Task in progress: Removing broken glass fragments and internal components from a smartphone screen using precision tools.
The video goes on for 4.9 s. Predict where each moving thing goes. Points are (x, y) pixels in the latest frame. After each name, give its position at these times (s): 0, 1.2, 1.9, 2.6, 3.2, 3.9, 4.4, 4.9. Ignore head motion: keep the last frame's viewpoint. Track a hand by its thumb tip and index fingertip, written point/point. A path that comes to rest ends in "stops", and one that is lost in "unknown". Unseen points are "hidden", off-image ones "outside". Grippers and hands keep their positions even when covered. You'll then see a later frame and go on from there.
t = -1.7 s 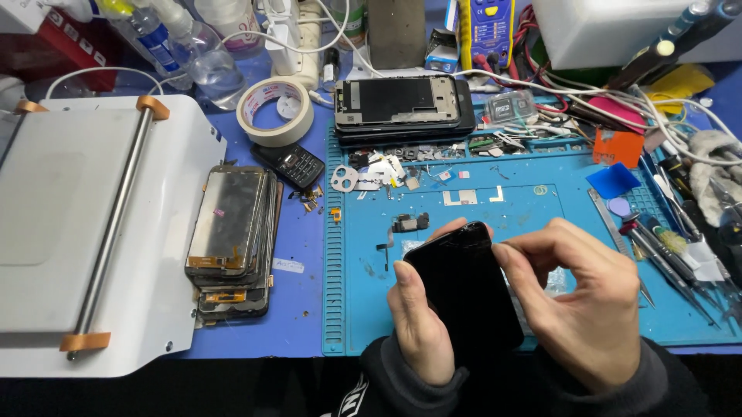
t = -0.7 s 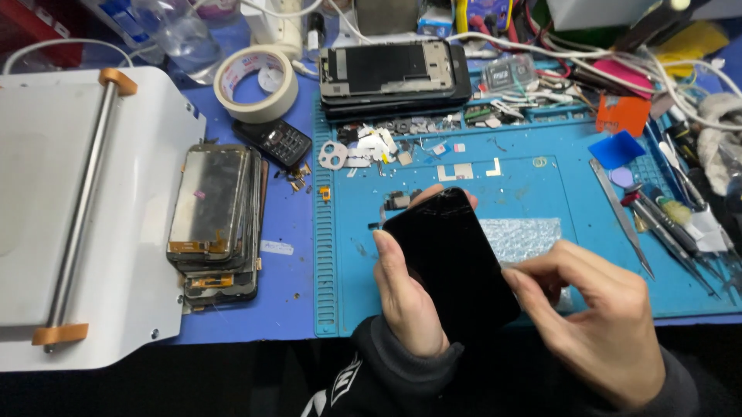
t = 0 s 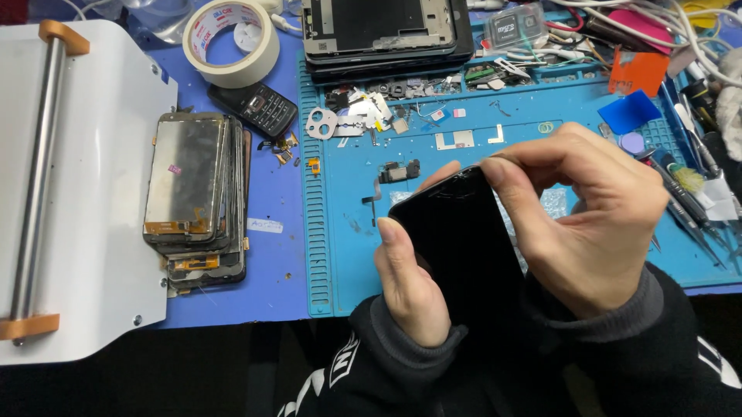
black smartphone with cracked screen: (460, 253) (446, 241) (447, 245) (451, 245) (448, 238) (460, 232) (461, 239) (456, 237)
metal razor blade: hidden (552, 203) (558, 227) (524, 182) (503, 173) (510, 158) stops
left hand: (376, 217)/(443, 167) (359, 215)/(430, 169) (362, 216)/(431, 170) (371, 198)/(447, 160) (376, 204)/(454, 167) (391, 202)/(464, 162) (393, 206)/(462, 168) (379, 208)/(463, 172)
right hand: (501, 158)/(512, 161) (572, 199)/(576, 201) (560, 236)/(579, 192) (527, 181)/(543, 166) (505, 172)/(511, 167) (516, 163)/(519, 157) (509, 170)/(517, 167) (505, 195)/(511, 193)

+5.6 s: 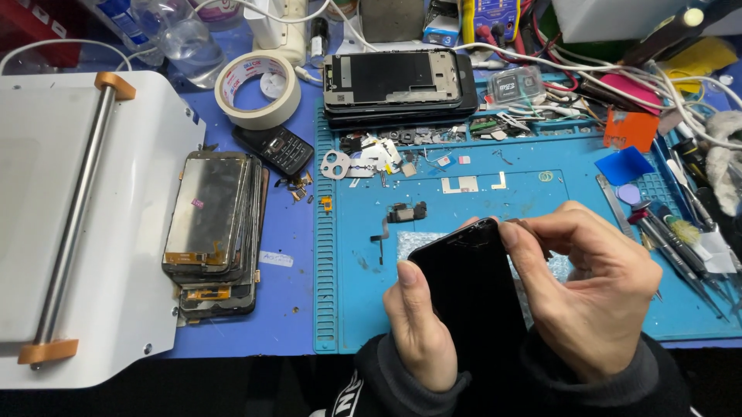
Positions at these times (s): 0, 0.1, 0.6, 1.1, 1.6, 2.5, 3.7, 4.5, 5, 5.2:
black smartphone with cracked screen: (471, 297) (465, 292) (467, 298) (441, 283) (452, 283) (461, 303) (453, 293) (446, 338) outside (478, 411)
metal razor blade: (515, 221) (515, 230) (515, 268) (515, 301) (519, 282) (504, 250) hidden hidden hidden hidden
left hand: (399, 259)/(470, 229) (395, 259)/(471, 226) (393, 260)/(469, 235) (361, 254)/(425, 217) (380, 257)/(455, 229) (394, 276)/(428, 310) (377, 239)/(452, 212) (373, 314)/(492, 312) (409, 362)/(522, 403) (429, 359)/(533, 409)
right hand: (509, 229)/(518, 230) (510, 237)/(518, 238) (512, 248)/(521, 251) (515, 306)/(524, 303) (507, 280)/(516, 277) (502, 250)/(511, 252) (525, 306)/(515, 298) (525, 379)/(521, 370) (567, 335)/(555, 316) (582, 323)/(563, 306)

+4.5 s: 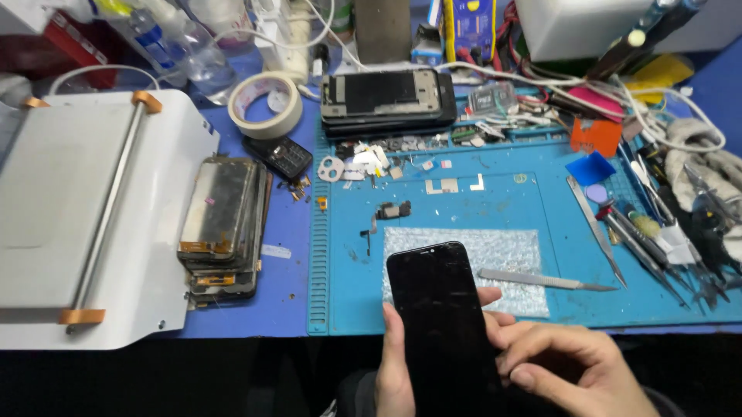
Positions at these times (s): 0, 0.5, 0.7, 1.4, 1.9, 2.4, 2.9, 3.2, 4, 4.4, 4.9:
black smartphone with cracked screen: (444, 328) (467, 405) (476, 397) (489, 388) (491, 386) (493, 385) (497, 390) stops
metal razor blade: hidden hidden hidden (576, 343) (567, 344) (575, 346) (592, 350) (574, 348) (562, 341) (543, 333) (553, 335)
left hand: (371, 305)/(490, 302) (408, 350)/(519, 390) (428, 347)/(530, 396) (439, 354)/(535, 389) (441, 355)/(539, 393) (443, 354)/(539, 394) (446, 360)/(547, 395) (448, 361)/(546, 399) (443, 361)/(541, 399) (443, 361)/(543, 400) (445, 364)/(544, 405)
right hand: (523, 367)/(519, 358) (566, 324)/(554, 306) (581, 312)/(562, 296) (587, 352)/(583, 337) (577, 347)/(566, 339) (583, 350)/(573, 343) (597, 356)/(581, 363) (589, 355)/(568, 351) (573, 347)/(559, 335) (551, 339)/(544, 326) (564, 344)/(558, 335)

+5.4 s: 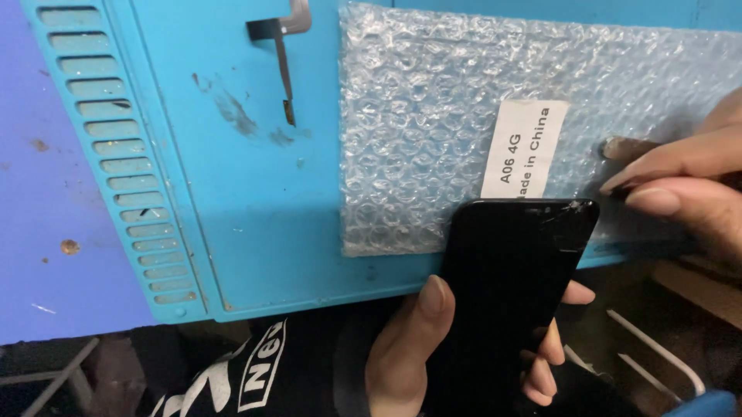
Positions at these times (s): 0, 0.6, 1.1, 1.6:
metal razor blade: (620, 192) (603, 184) (589, 190) (576, 185)
left hand: (422, 267)/(557, 305) (424, 261)/(556, 299) (419, 264)/(548, 293) (419, 263)/(547, 293)
right hand: (635, 191)/(617, 183) (622, 184)/(600, 193) (613, 199)/(590, 186) (589, 194)/(579, 177)

